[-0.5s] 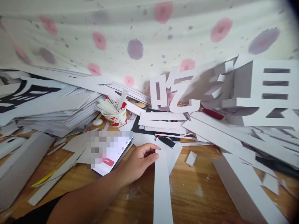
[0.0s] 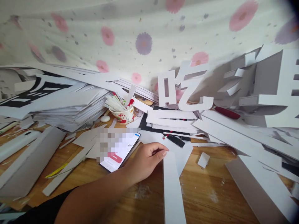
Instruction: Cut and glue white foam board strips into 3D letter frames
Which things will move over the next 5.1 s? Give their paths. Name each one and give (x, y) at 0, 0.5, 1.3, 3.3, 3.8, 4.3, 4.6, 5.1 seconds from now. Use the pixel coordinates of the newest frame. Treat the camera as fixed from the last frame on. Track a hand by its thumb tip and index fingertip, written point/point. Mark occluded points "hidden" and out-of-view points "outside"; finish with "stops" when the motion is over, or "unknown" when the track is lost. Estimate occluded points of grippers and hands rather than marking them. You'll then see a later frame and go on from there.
U-shaped white foam frame: (174, 196) outside outside (219, 203) (198, 168) (193, 171) (194, 172) (192, 171)
long white foam beam: (33, 161) (33, 161) (33, 161) (33, 161) (36, 159) (119, 140) (211, 119) (210, 119)
left hand: (166, 151)/(169, 153) (167, 148)/(167, 156) (166, 142)/(167, 146) (140, 176)/(152, 139) (10, 172)/outside unknown

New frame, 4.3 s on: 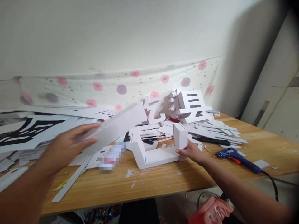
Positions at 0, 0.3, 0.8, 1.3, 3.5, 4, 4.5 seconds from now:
U-shaped white foam frame: (160, 157) (159, 156) (158, 157) (159, 157) hidden (55, 178) (56, 177)
long white foam beam: (118, 141) (155, 123) (153, 123) (157, 125) hidden (22, 153) (30, 156)
right hand: (176, 150)/(176, 137) (176, 152)/(176, 137) (176, 152)/(176, 136) (176, 151)/(176, 136) (176, 150)/(176, 139) (174, 153)/(172, 143) (174, 155)/(173, 144)

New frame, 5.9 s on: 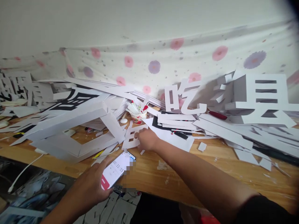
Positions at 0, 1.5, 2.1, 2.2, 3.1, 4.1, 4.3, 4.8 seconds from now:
smartphone: (116, 170) (130, 148) stops
white foam panel with four square holes: (134, 137) (224, 170) (219, 165) stops
paper template with black printed character: (168, 126) (168, 126) (168, 126) (168, 126) (168, 126) (167, 121) (167, 119) (188, 91)
white foam strip: (177, 123) (177, 123) (172, 120) (172, 121) (171, 130) hidden hidden hidden
left hand: (108, 184)/(114, 156) (202, 153)/(205, 149) (211, 167)/(211, 160) (211, 168)/(209, 161) (212, 175)/(209, 165) (213, 175)/(207, 165) (213, 176)/(207, 165) (211, 171)/(208, 165)
right hand: (138, 147)/(137, 140) (246, 197)/(232, 186) (180, 130)/(176, 122) (176, 129)/(172, 121) (185, 129)/(178, 122) (167, 128)/(167, 125) (169, 122)/(171, 121) (202, 85)/(198, 89)

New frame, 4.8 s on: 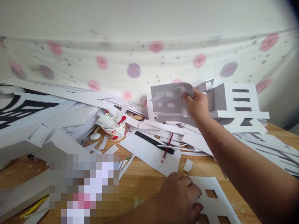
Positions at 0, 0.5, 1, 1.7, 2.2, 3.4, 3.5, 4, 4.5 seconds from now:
white foam panel with four square holes: (211, 204) (211, 204) (211, 204) (211, 204) (211, 204) (209, 215) (215, 223) outside (205, 213)
paper template with black printed character: (169, 103) (149, 139) (146, 140) (153, 144) (169, 132) (172, 134) stops
left hand: (202, 211)/(198, 198) (201, 212)/(198, 201) (198, 210)/(195, 199) (199, 212)/(197, 199) (200, 213)/(196, 201) (175, 165)/(174, 162) (172, 163)/(171, 161) (171, 197)/(173, 183) (88, 212)/(78, 185)
right hand: (184, 96)/(181, 99) (146, 153)/(138, 145) (158, 140)/(162, 130) (168, 135)/(162, 128) (182, 122)/(178, 118) outside outside outside outside

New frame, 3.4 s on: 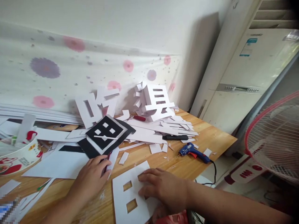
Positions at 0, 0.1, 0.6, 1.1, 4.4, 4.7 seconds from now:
smartphone: (7, 210) (7, 210) (7, 210) outside outside outside
white foam panel with four square holes: (135, 193) (140, 196) (148, 196) (140, 194) stops
left hand: (109, 167)/(111, 164) (106, 166)/(109, 164) (93, 202)/(100, 186) outside unknown
right hand: (155, 218)/(140, 195) (160, 221)/(144, 199) outside/(146, 201) outside/(137, 210) unknown

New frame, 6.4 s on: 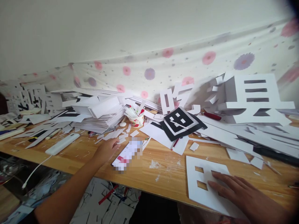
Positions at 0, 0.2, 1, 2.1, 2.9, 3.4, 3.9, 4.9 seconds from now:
smartphone: (127, 154) (127, 154) (127, 154) (101, 145) (104, 143) stops
paper template with black printed character: (180, 123) (180, 123) (180, 123) (180, 123) (180, 123) (180, 123) (180, 123) (172, 95)
left hand: (119, 147)/(118, 144) (127, 139)/(126, 137) unknown
right hand: (231, 210)/(210, 186) (234, 210)/(210, 185) (234, 212)/(210, 184) (237, 210)/(210, 184) (234, 213)/(208, 184) (243, 220)/(212, 183) (206, 146)/(200, 131) (178, 92)/(178, 94)

